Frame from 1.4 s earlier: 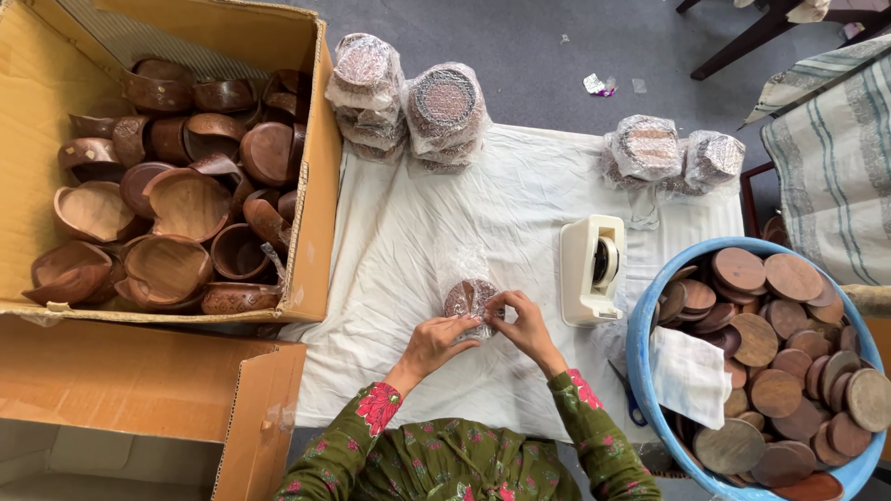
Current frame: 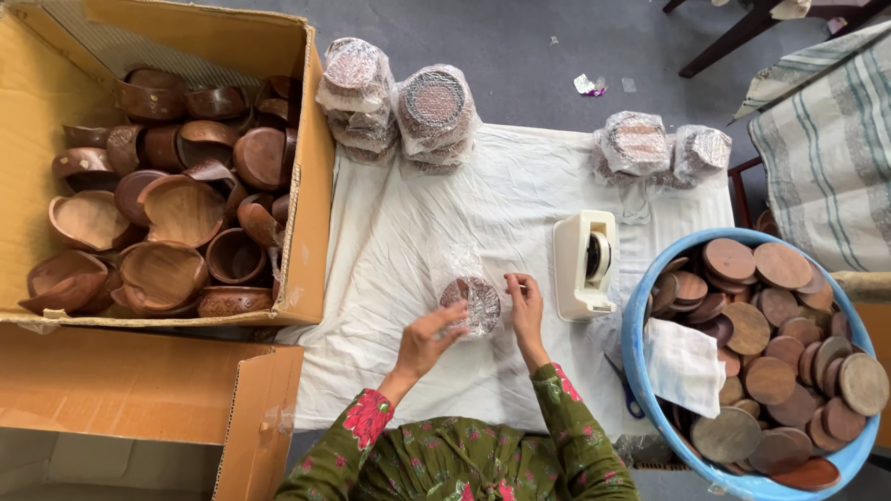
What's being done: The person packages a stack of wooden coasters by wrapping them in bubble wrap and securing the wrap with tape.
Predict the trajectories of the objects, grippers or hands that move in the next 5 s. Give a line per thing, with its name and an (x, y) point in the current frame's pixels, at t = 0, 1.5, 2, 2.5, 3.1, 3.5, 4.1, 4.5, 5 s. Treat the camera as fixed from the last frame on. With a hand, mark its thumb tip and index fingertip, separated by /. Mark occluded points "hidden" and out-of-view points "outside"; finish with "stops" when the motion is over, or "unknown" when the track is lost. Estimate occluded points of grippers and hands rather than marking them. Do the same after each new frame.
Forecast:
stack of wooden coasters: (471, 303) (468, 357) stops
sheet of bubble wrap: (468, 295) (467, 344) stops
left hand: (465, 330)/(464, 310) (455, 308)/(450, 299) (459, 309)/(452, 301) (460, 283)/(451, 290) (459, 321)/(459, 316) (467, 332)/(465, 323) (454, 314)/(451, 318) (454, 324)/(455, 291) (468, 318)/(463, 313)
right hand: (503, 281)/(504, 278) (472, 341)/(479, 332) (471, 349)/(484, 350) (481, 341)/(486, 338) (483, 338)/(487, 334) (482, 338)/(486, 335) (469, 340)/(478, 335) (473, 339)/(479, 336) (471, 344)/(470, 332)

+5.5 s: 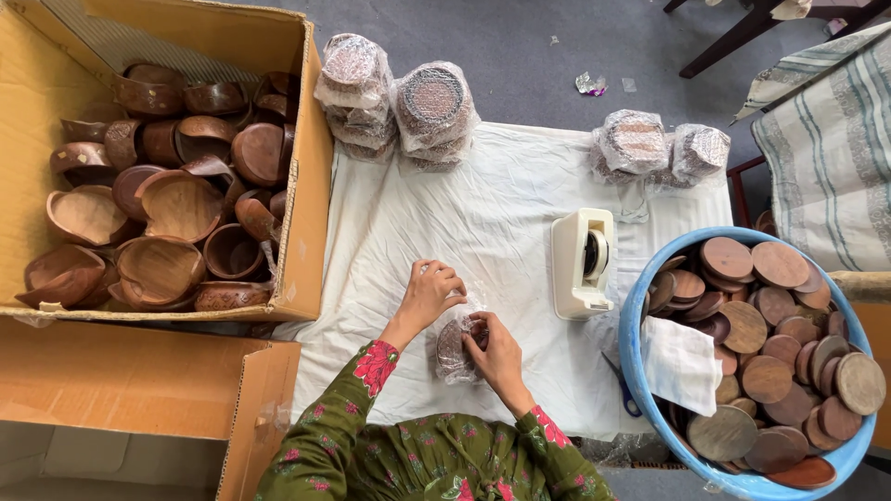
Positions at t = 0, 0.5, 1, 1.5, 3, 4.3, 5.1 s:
left hand: (465, 302)/(460, 291) (440, 342)/(433, 327) (457, 352)/(459, 319) (454, 347)/(448, 336) (446, 301)/(423, 281) (455, 277)/(435, 281) (446, 285)/(441, 282)
right hand: (464, 336)/(474, 318) (476, 344)/(472, 327) (475, 341)/(468, 320) (468, 340)/(475, 332) (456, 343)/(469, 343) (457, 340)/(470, 334) (457, 341)/(470, 332)

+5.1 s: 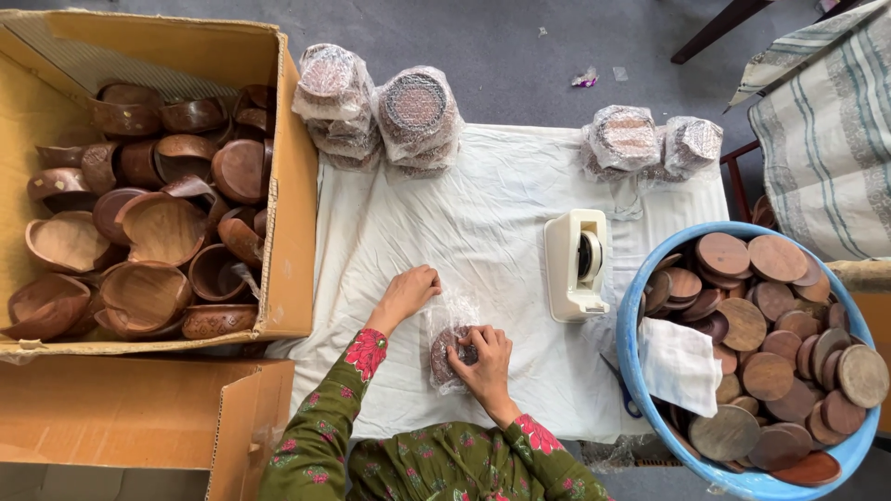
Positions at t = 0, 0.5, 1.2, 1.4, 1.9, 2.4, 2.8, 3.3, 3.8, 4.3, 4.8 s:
left hand: (439, 291)/(434, 288) (449, 295)/(450, 292) (447, 296)/(451, 293) (446, 291)/(449, 289) (442, 273)/(437, 271) (434, 335)/(432, 325) (426, 326)/(426, 315) (449, 321)/(445, 303) (451, 318)/(429, 283) (453, 315)/(452, 311) (453, 317)/(449, 325)
right hand: (451, 349)/(464, 339) (452, 349)/(465, 338) (453, 349)/(465, 339) (452, 349)/(465, 340) (453, 351)/(465, 341) (455, 351)/(464, 338) (471, 331)/(467, 322) (464, 318)/(471, 306) (458, 319)/(479, 289) (461, 309)/(477, 294) (461, 327)/(461, 315)

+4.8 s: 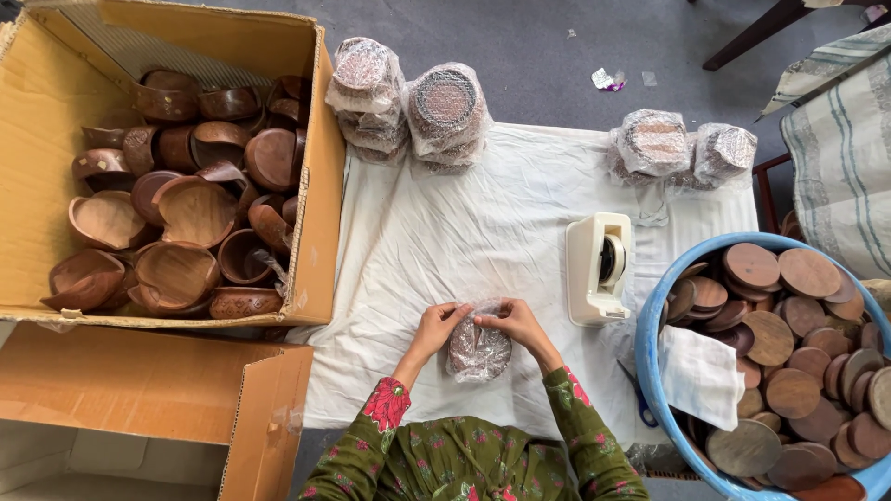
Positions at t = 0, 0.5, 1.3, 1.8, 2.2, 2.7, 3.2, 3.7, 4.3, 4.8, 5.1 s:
stack of wooden coasters: (479, 347) (476, 349) (477, 351) (475, 353) (477, 356) (478, 347) (481, 345) (484, 313) stops
sheet of bubble wrap: (479, 342) (476, 347) (477, 350) (475, 353) (477, 356) (478, 347) (481, 345) (483, 312) stops
left hand: (470, 311)/(465, 319) (471, 324)/(472, 309) (476, 356)/(477, 325) (478, 368)/(476, 329) (470, 391)/(473, 331) (475, 376)/(476, 326) (479, 373)/(479, 325) (476, 341)/(477, 292) stops
right hand: (477, 321)/(477, 310) (484, 322)/(481, 309) (489, 335)/(483, 321) (478, 365)/(481, 333) (482, 388)/(481, 332) (490, 377)/(481, 329) (488, 375)/(483, 331) (486, 346)/(481, 298) (608, 297)/(621, 282) (618, 297)/(637, 280) (618, 312)/(632, 305)

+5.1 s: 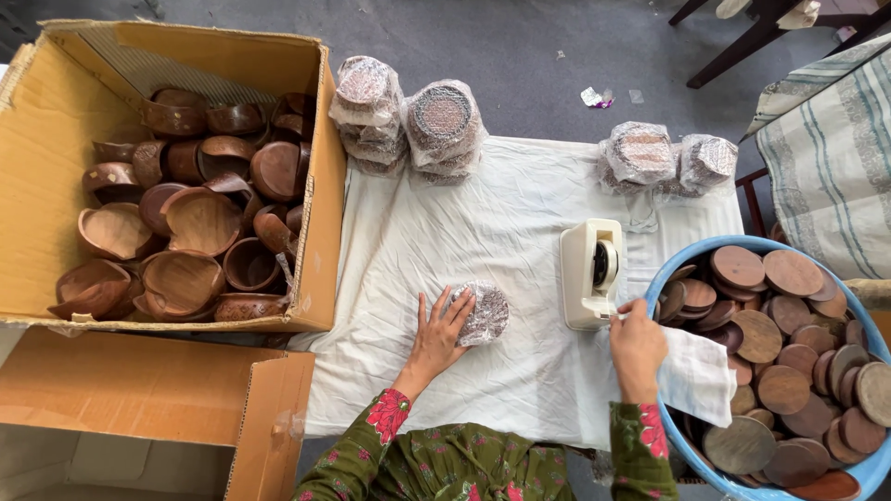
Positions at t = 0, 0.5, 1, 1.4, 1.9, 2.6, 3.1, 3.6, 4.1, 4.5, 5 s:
strip of clear tape: (608, 315) (608, 325) (528, 347) (479, 306) (479, 301) (477, 302) (484, 295) (484, 291) (483, 292) (484, 293) hidden
right hand: (614, 316)/(627, 309) (606, 326)/(614, 329) (530, 346)/(544, 342) (484, 311)/(493, 294) (483, 310)/(487, 293) (481, 307)/(486, 289) (477, 304)/(489, 280) (477, 298)/(492, 278) (473, 297)/(488, 277) (473, 301)/(492, 279) (482, 308)/(504, 288)

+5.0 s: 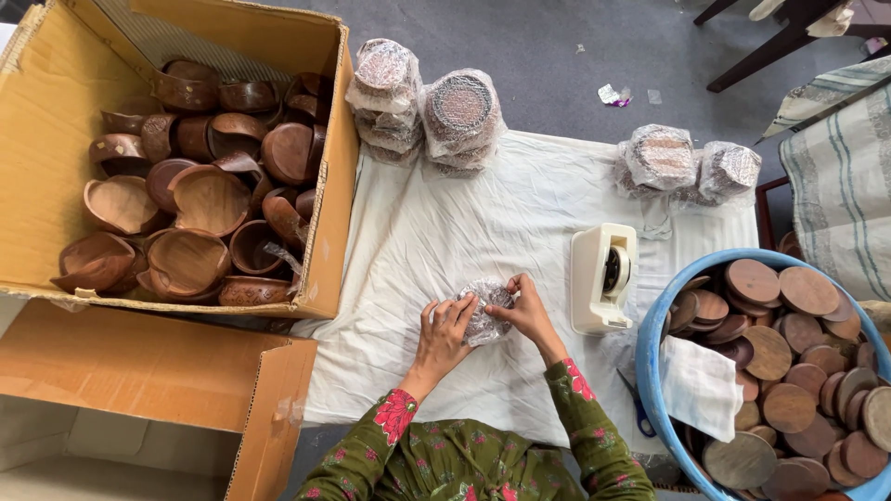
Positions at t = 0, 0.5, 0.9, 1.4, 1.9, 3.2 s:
left hand: (476, 342)/(474, 298) (477, 342)/(474, 297) (474, 344)/(470, 293) (482, 355)/(467, 295) (480, 314)/(462, 297) (475, 306)/(466, 276)
right hand: (486, 307)/(510, 287) (482, 303)/(508, 286) (494, 311)/(490, 291) (510, 310)/(500, 290) (528, 302)/(508, 302) (498, 321)/(514, 289)

